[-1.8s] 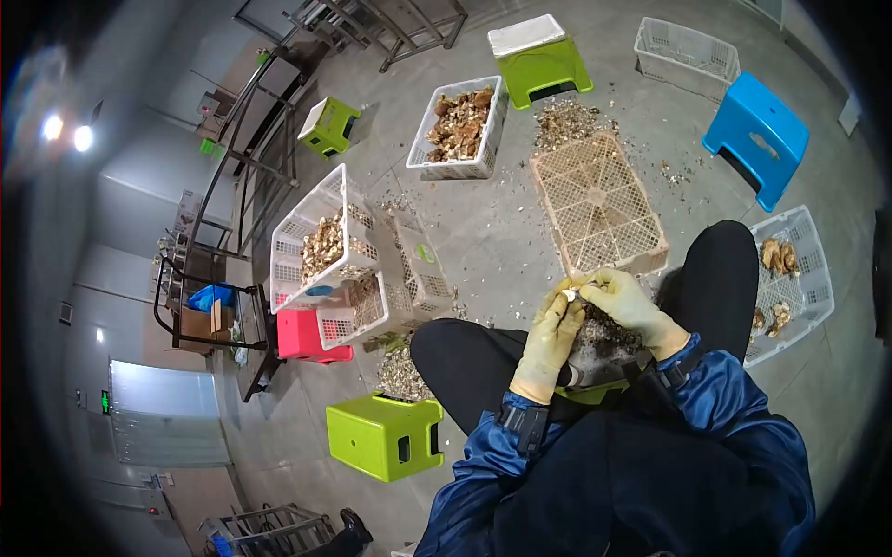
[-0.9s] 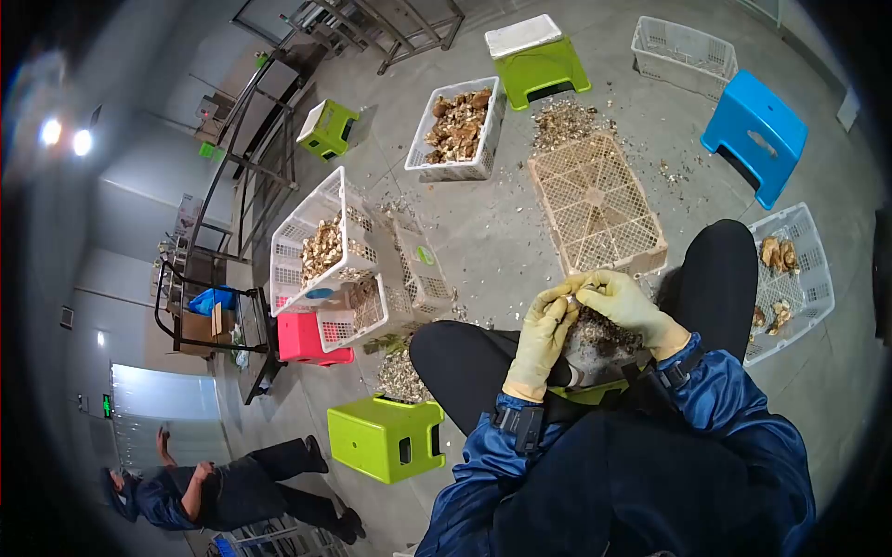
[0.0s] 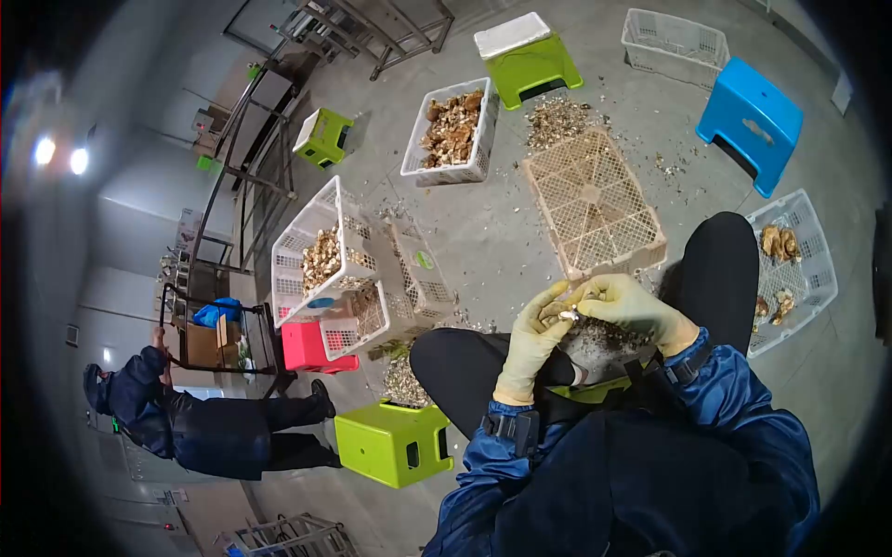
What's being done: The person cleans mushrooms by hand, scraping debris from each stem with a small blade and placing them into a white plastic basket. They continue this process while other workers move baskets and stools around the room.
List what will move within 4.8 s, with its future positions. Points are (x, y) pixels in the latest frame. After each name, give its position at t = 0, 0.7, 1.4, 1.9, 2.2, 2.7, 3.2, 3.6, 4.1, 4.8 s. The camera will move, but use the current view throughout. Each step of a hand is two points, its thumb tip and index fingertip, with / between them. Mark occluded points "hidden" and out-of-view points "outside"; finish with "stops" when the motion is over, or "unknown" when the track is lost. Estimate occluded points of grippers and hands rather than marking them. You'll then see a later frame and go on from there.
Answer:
left hand: (571, 321)/(561, 284) (558, 308)/(565, 292) (557, 303)/(559, 293) (558, 304)/(559, 295) (554, 302)/(562, 292) (551, 304)/(558, 289) (562, 310)/(561, 297) (570, 312)/(561, 276) (575, 323)/(560, 281) (570, 316)/(564, 284)

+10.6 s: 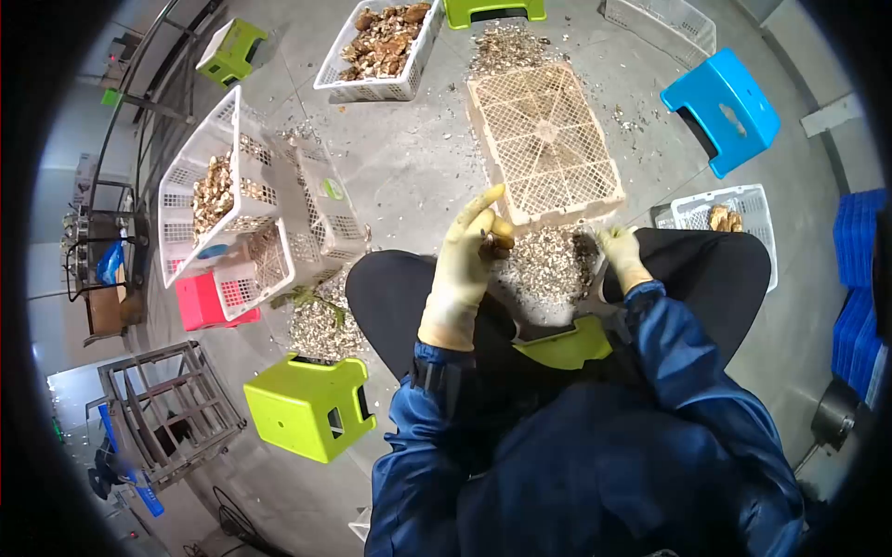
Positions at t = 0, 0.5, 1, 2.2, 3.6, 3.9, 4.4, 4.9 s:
small brown mushroom with white stem: (496, 244) (504, 228) (526, 210) (493, 227) (545, 273) (548, 278) (540, 270) hidden
left hand: (487, 213)/(497, 192) (491, 214)/(495, 200) (518, 197)/(522, 189) (455, 202)/(488, 182) (541, 283)/(554, 226) (541, 284)/(557, 229) (542, 281)/(546, 221) (510, 248)/(500, 219)
right hand: (596, 230)/(604, 238) (566, 243)/(573, 250) (564, 239)/(567, 245) (670, 202)/(666, 217) (569, 283)/(567, 278) (567, 282)/(568, 278) (566, 253)/(560, 246) (582, 228)/(571, 211)

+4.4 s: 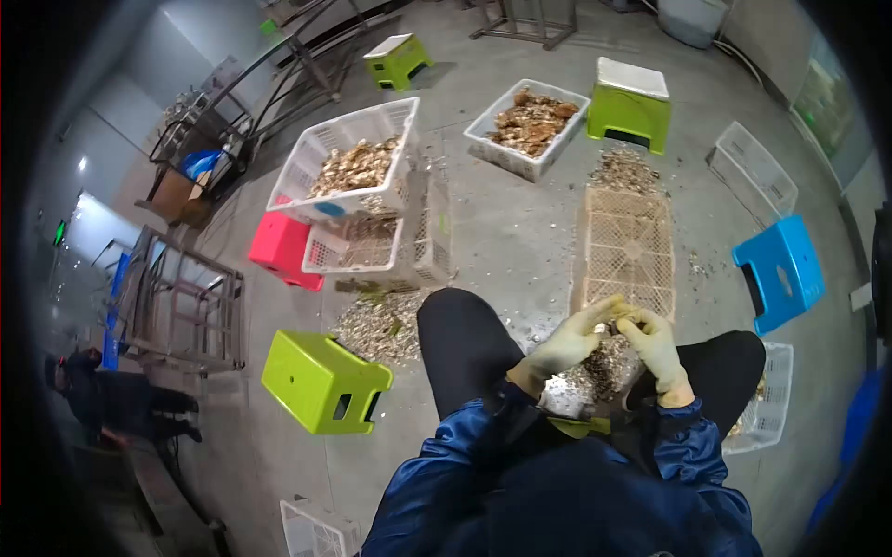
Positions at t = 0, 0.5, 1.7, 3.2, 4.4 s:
small brown mushroom with white stem: (602, 329) hidden (635, 320) (621, 315) hidden
left hand: (601, 337)/(618, 296) (584, 312)/(584, 290) (638, 310)/(634, 285) (614, 308)/(619, 293) (595, 347)/(602, 322)
right hand: (623, 324)/(620, 320) (639, 311)/(636, 297) (648, 310)/(638, 300) (628, 312)/(617, 306) (596, 340)/(599, 340)

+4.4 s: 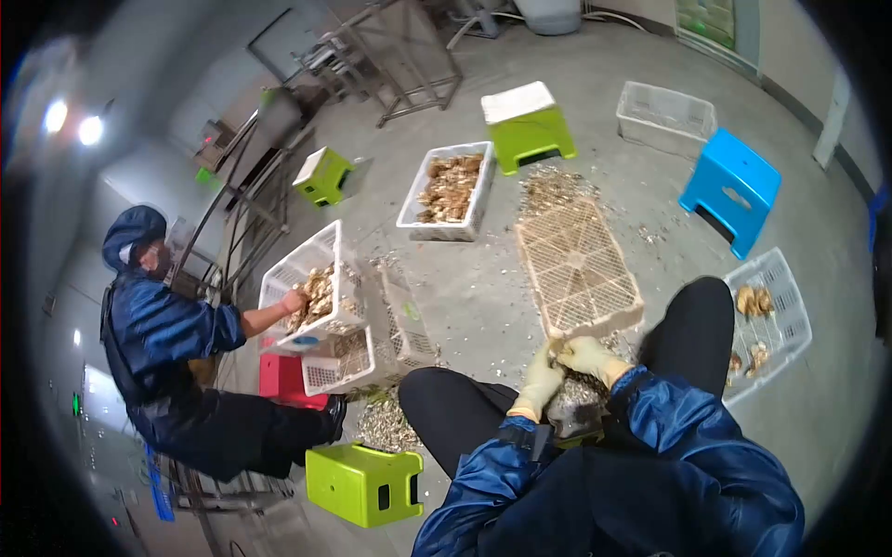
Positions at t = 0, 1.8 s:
left hand: (561, 365)/(558, 341) (462, 294)/(452, 280)
right hand: (559, 358)/(564, 357) (608, 325)/(602, 327)

